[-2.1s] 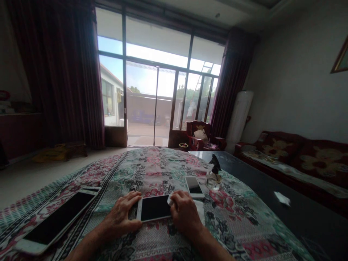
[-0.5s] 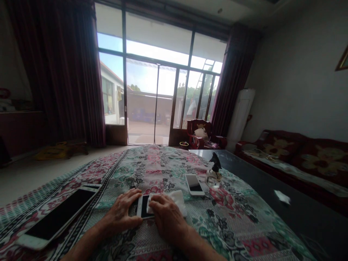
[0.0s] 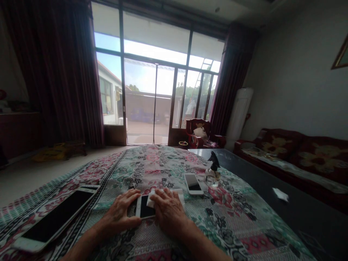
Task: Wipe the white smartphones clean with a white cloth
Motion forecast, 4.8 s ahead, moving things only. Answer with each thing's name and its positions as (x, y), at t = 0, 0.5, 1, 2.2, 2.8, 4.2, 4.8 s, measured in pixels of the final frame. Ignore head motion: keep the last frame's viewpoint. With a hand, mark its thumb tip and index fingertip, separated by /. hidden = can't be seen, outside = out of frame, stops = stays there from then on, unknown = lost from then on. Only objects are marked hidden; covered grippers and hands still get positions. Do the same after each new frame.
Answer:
white cloth: (168, 198) (179, 200) (164, 207) (168, 206) (174, 207) (173, 202) (167, 205)
right hand: (155, 205)/(149, 199) (166, 204)/(160, 194) (152, 219)/(144, 214) (152, 220)/(147, 217) (178, 212)/(172, 210) (174, 205)/(169, 203) (150, 214)/(142, 212)

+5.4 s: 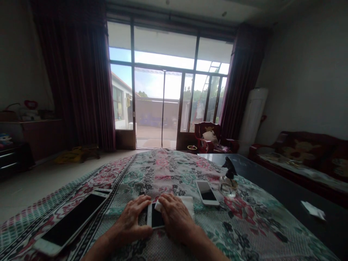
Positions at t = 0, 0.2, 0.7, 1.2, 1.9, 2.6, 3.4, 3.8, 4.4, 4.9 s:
white cloth: (179, 205) (180, 205) (181, 212) (186, 210) (194, 219) (192, 208) (182, 209) (178, 210) (174, 213) (178, 207)
right hand: (162, 208)/(156, 201) (164, 211)/(157, 201) (163, 222)/(156, 210) (170, 215)/(162, 206) (178, 231)/(169, 218) (177, 211)/(172, 200) (165, 217)/(158, 206) (160, 216)/(155, 204) (154, 226)/(146, 216) (160, 212)/(155, 201)

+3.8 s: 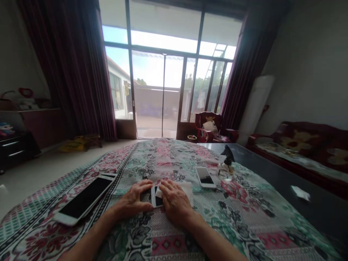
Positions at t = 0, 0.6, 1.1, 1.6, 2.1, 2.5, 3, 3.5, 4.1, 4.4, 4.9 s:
white smartphone with black screen: (166, 195) (168, 192) (168, 192) (169, 192) (171, 191) (172, 191) (172, 191) (171, 192) stops
white cloth: (179, 191) (175, 192) (179, 188) (178, 191) (177, 191) (176, 191) (175, 191) (181, 191) (185, 190) (186, 190) (195, 188)
left hand: (151, 206)/(154, 185) (152, 206)/(154, 187) (153, 205)/(156, 186) (152, 207)/(154, 186) (152, 205)/(156, 186) (154, 205)/(156, 186) (154, 205)/(155, 186) (156, 206)/(157, 185) (158, 214)/(158, 189) (159, 211)/(160, 189) (160, 210)/(159, 190)
right hand: (163, 195)/(158, 185) (157, 203)/(150, 195) (162, 192)/(158, 183) (161, 199)/(156, 196) (158, 194)/(154, 191) (156, 197)/(152, 198) (154, 198)/(150, 200) (164, 195)/(159, 195) (167, 187)/(163, 187) (166, 186)/(163, 187) (178, 179)/(176, 180)

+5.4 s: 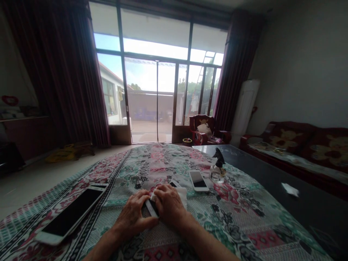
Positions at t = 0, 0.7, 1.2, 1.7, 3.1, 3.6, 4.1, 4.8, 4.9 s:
white cloth: (174, 195) (184, 190) (176, 191) (184, 190) (185, 189) (185, 188) (177, 194) (185, 192) (185, 192)
right hand: (156, 198)/(153, 197) (167, 187)/(165, 187) (160, 193)/(156, 191) (170, 185)/(166, 183) (172, 184)/(169, 185) (172, 185)/(169, 183) (163, 196)/(158, 192) (173, 188)/(169, 182) (173, 190)/(168, 185)

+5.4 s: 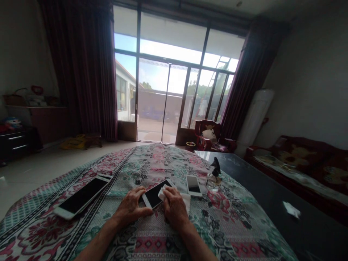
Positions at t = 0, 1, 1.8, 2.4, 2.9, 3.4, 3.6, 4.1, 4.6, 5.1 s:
white cloth: (178, 197) (172, 199) (180, 196) (174, 196) (178, 191) (172, 196) (175, 191) (175, 193) (170, 189) (173, 185)
right hand: (167, 197)/(161, 191) (162, 202)/(154, 197) (172, 196)/(166, 187) (163, 197)/(157, 194) (173, 191)/(168, 185) (161, 201)/(155, 192) (170, 194)/(164, 186) (168, 196)/(162, 188) (161, 192)/(155, 186) (171, 187)/(169, 180)

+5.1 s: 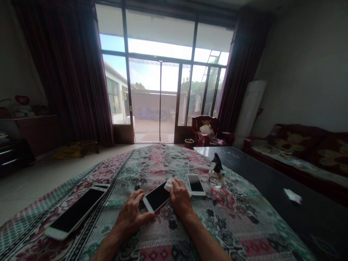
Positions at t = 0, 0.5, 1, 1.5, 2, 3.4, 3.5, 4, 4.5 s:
white cloth: (175, 186) (171, 190) (166, 191) (175, 189) (166, 190) (173, 186) (173, 185) (156, 190) (171, 182)
right hand: (173, 189)/(170, 182) (165, 194)/(160, 189) (161, 194)/(156, 190) (170, 190)/(166, 184) (161, 195)/(156, 190) (171, 186)/(167, 182) (171, 186)/(167, 183) (154, 196)/(151, 196) (169, 185)/(166, 183)

